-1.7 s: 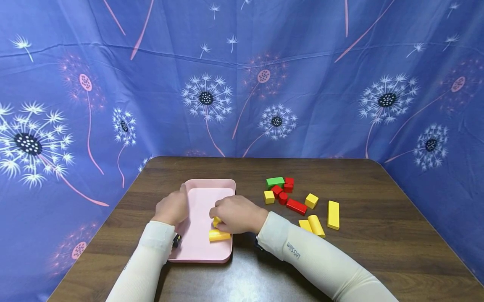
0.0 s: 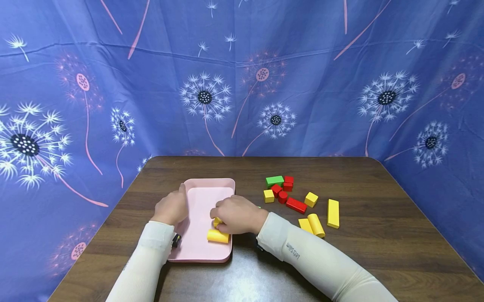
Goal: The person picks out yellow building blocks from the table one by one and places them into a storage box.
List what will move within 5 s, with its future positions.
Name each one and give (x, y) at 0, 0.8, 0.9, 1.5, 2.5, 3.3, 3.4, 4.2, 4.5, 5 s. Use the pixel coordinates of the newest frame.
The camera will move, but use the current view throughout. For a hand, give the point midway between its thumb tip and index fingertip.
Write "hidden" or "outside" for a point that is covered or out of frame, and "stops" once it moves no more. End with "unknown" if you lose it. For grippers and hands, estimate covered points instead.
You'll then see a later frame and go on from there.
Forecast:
right hand: (220, 226) (224, 219) (226, 218) (231, 214) (239, 211) (248, 204) (249, 203) (260, 200) (262, 199) (264, 199)

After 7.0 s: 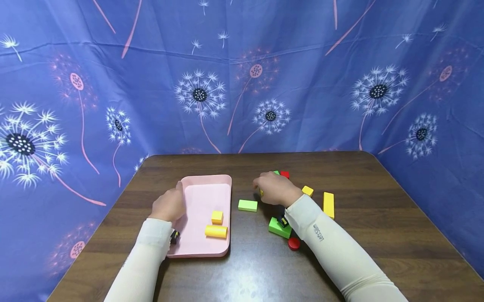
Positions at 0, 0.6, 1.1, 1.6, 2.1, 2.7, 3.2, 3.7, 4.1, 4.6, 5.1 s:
right hand: (265, 193) (265, 192) (265, 193) (264, 195) (265, 196) (263, 197) (265, 197) (267, 199) (269, 200) (265, 201) (260, 203)

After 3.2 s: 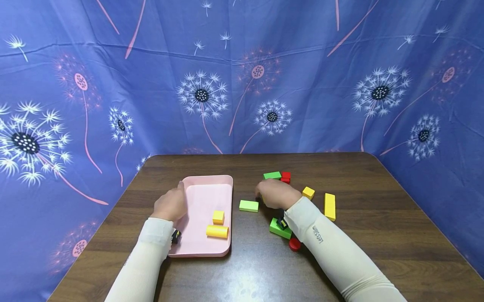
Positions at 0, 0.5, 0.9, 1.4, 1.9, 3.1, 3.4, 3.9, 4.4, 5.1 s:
yellow cube block: hidden hidden (262, 199) (261, 200) (260, 202) hidden hidden (252, 186) (248, 186) (238, 189)
right hand: (266, 197) (268, 199) (270, 200) (266, 202) (261, 203) (257, 201) (253, 198) (251, 193) (246, 193) (237, 197)

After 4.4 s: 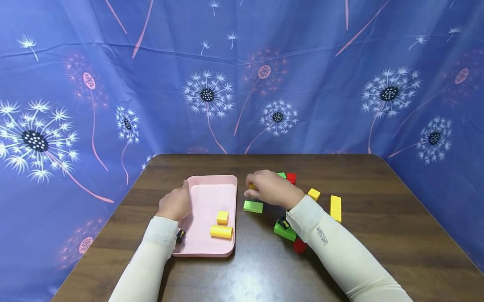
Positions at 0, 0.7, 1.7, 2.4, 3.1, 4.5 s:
yellow cube block: (253, 187) (243, 190) (236, 194) (231, 196) (223, 199) (206, 208)
right hand: (251, 194) (242, 198) (236, 200) (231, 199) (223, 203) (208, 212)

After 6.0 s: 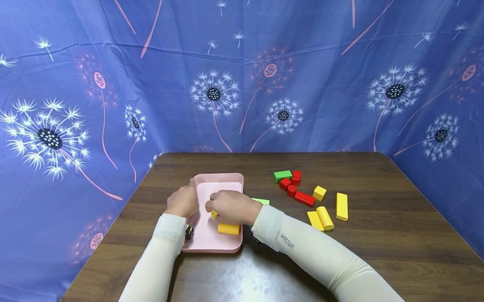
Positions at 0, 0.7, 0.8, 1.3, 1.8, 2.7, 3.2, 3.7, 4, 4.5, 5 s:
yellow cube block: (214, 214) (216, 215) (216, 215) (217, 216) (217, 217) (218, 218) (221, 216) (224, 213) stops
right hand: (216, 216) (218, 217) (218, 217) (219, 218) (220, 220) (220, 221) (223, 219) (227, 216) (228, 215) (233, 213) (239, 214)

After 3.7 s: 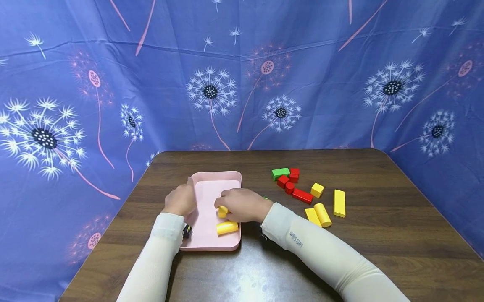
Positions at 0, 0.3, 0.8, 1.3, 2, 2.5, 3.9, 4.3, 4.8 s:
right hand: (225, 214) (226, 213) (231, 211) (236, 212) (245, 211) (247, 211) (282, 187) (291, 185) (300, 182)

